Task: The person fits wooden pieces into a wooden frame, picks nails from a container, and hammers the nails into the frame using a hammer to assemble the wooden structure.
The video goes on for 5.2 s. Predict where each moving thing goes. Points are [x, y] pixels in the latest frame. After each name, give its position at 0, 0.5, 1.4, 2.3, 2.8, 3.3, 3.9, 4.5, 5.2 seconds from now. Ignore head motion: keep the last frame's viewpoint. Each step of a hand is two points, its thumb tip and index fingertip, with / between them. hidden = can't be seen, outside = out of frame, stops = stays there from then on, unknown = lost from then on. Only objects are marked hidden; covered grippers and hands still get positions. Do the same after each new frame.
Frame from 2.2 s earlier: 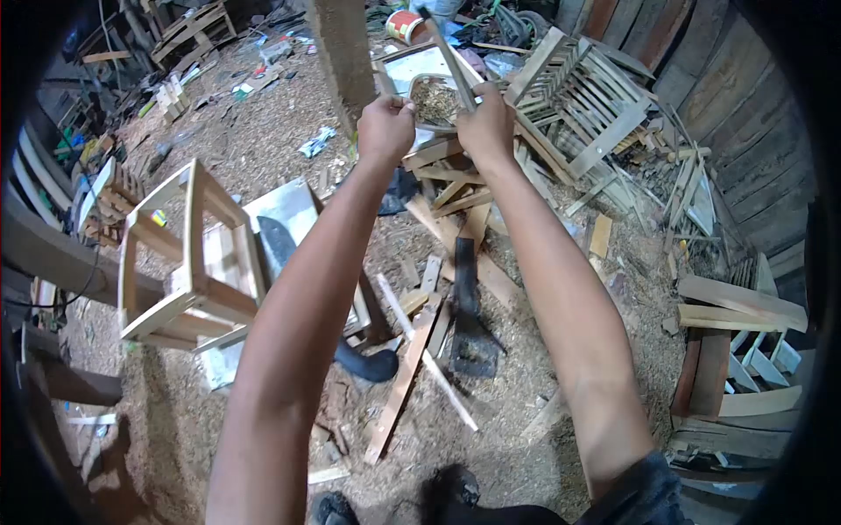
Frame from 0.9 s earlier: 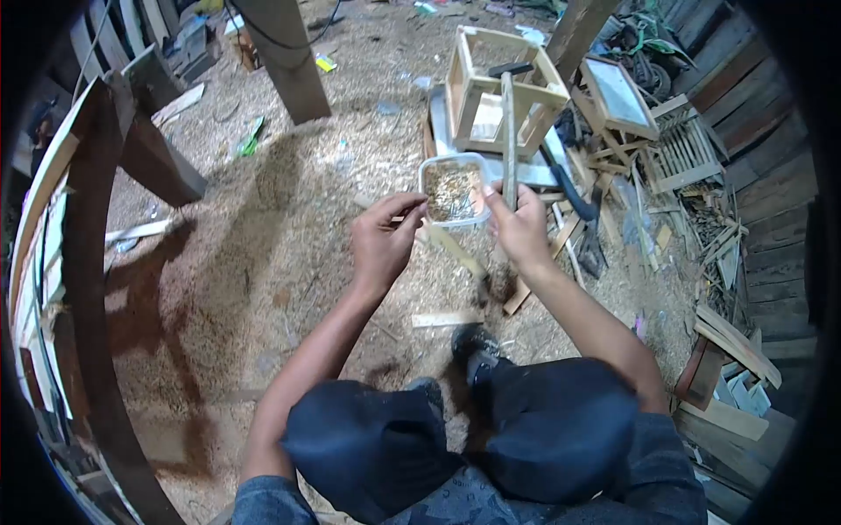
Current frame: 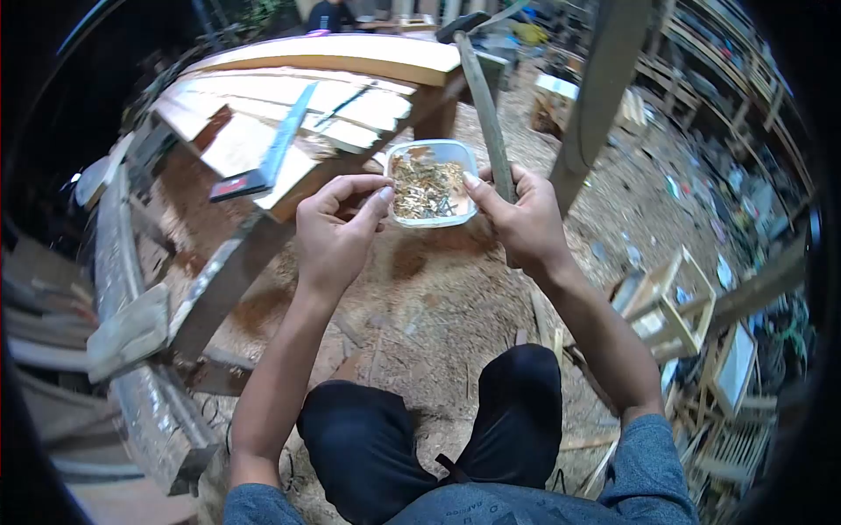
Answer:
wooden-handled hammer: [484, 102] [210, 102] [90, 365] [90, 351] [90, 355] [92, 354] [77, 354] [63, 288] [701, 190]
plastic container of nails: [431, 184] [211, 207] [146, 414] [158, 406] [158, 410] [161, 408] [160, 417] [160, 417] hidden
small metal nail: hidden hidden hidden hidden hidden hidden [109, 397] [106, 375] [636, 226]
left hand: [385, 191]/[389, 183] [153, 220]/[159, 214] [124, 451]/[119, 443] [146, 427]/[144, 418] [143, 432]/[138, 422] [140, 421]/[136, 419] [110, 405]/[105, 394] [106, 392]/[102, 380] [637, 208]/[637, 203]
right hand: [470, 179]/[476, 191] [229, 175]/[242, 179] [122, 399]/[143, 387] [132, 388]/[134, 379] [130, 391]/[129, 378] [132, 389]/[133, 382] [121, 392]/[127, 384] [106, 367]/[117, 369] [674, 247]/[666, 247]

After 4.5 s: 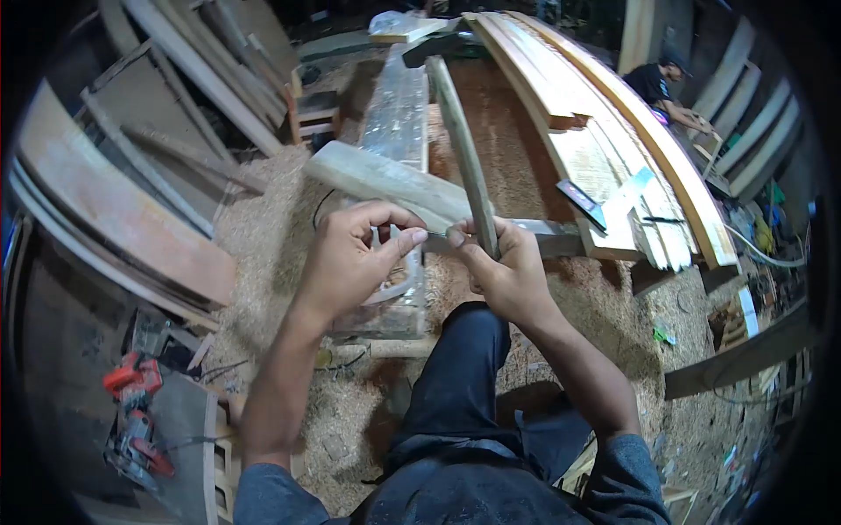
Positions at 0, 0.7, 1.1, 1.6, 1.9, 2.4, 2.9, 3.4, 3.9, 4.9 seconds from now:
wooden-handled hammer: [463, 139] [739, 461] outside outside outside outside outside outside outside outside
small metal nail: [434, 236] [706, 445] [666, 524] outside stops
left hand: [416, 244]/[416, 230] [715, 438]/[717, 435] [670, 524]/[672, 520] outside outside outside outside outside stops
right hand: [453, 238]/[450, 244] [706, 473]/[703, 469] outside outside stops

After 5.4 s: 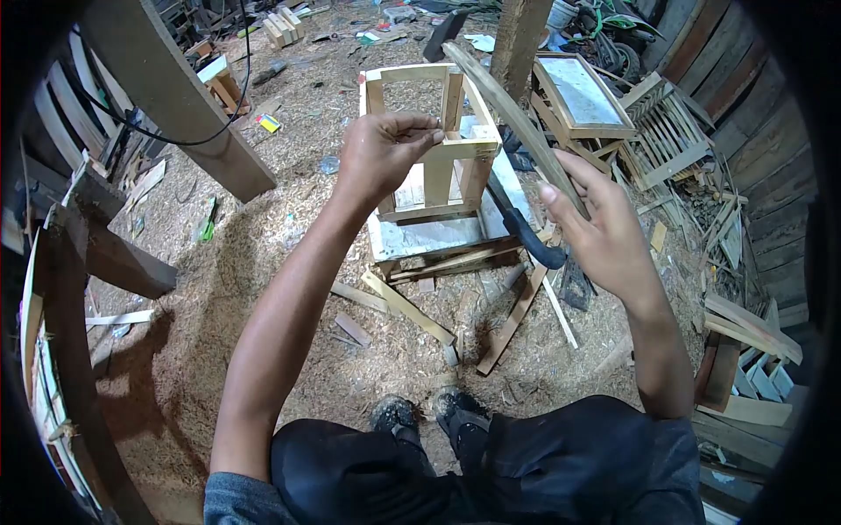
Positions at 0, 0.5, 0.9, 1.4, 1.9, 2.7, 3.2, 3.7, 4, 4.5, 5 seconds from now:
wooden-handled hammer: [507, 112] [500, 128] [498, 136] [506, 127] [430, 262] [477, 251] [510, 90] [480, 81] [479, 82] [475, 80] [476, 62]
right hand: [544, 184]/[543, 146] [554, 209]/[541, 149] [550, 215]/[537, 159] [548, 199]/[544, 159] [449, 321]/[456, 299] [478, 312]/[487, 288] [517, 149]/[517, 130] [484, 124]/[490, 111] [483, 128]/[492, 115] [484, 129]/[488, 119] [504, 114]/[498, 106]

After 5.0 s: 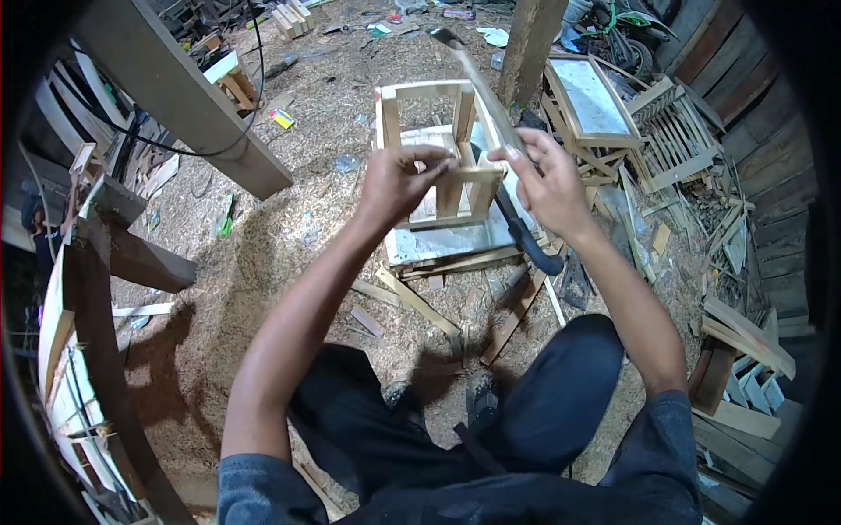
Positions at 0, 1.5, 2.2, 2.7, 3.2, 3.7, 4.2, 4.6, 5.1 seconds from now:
wooden-handled hammer: [486, 97] [518, 177] [514, 164] [509, 164] [516, 159] [554, 135] [519, 168] [509, 197] [523, 155]
left hand: [451, 165]/[448, 159] [450, 167]/[445, 158] [446, 167]/[443, 158] [450, 168]/[444, 158] [449, 168]/[445, 160] [433, 162]/[440, 153] [451, 171]/[449, 166] stops
right hand: [509, 151]/[505, 139] [582, 252]/[563, 192] [578, 253]/[562, 189] [575, 257]/[557, 196] [574, 258]/[561, 197] [580, 228]/[583, 184] [568, 264]/[566, 216] [562, 275]/[557, 222] [572, 259]/[570, 206]

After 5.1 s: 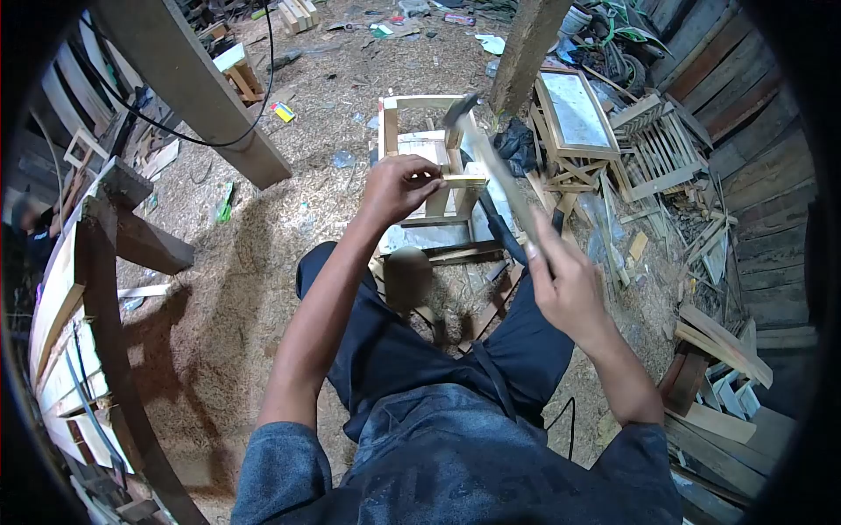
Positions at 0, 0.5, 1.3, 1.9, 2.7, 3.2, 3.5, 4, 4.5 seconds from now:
wooden-handled hammer: [497, 168] [500, 165] [493, 191] [487, 196] [495, 183] [493, 195] [492, 194] [489, 196] [491, 200]

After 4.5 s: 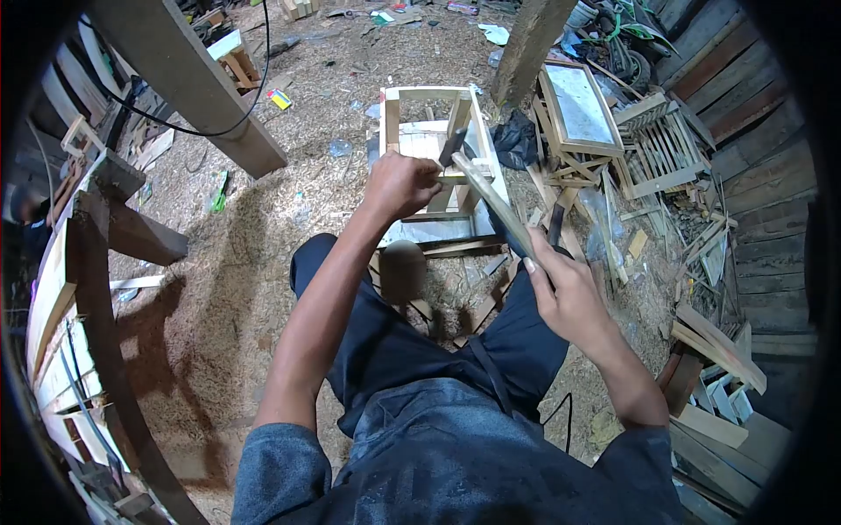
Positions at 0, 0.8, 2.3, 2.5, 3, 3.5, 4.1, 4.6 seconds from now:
wooden-handled hammer: [493, 198] [495, 193] [508, 165] [497, 192] [498, 187] [498, 195] [502, 191] [492, 158]
right hand: [534, 265]/[533, 223] [538, 260]/[537, 218] [546, 251]/[549, 207] [540, 257]/[540, 216] [539, 262]/[537, 220] [543, 264]/[540, 223] [542, 262]/[543, 217] [514, 226]/[523, 214]

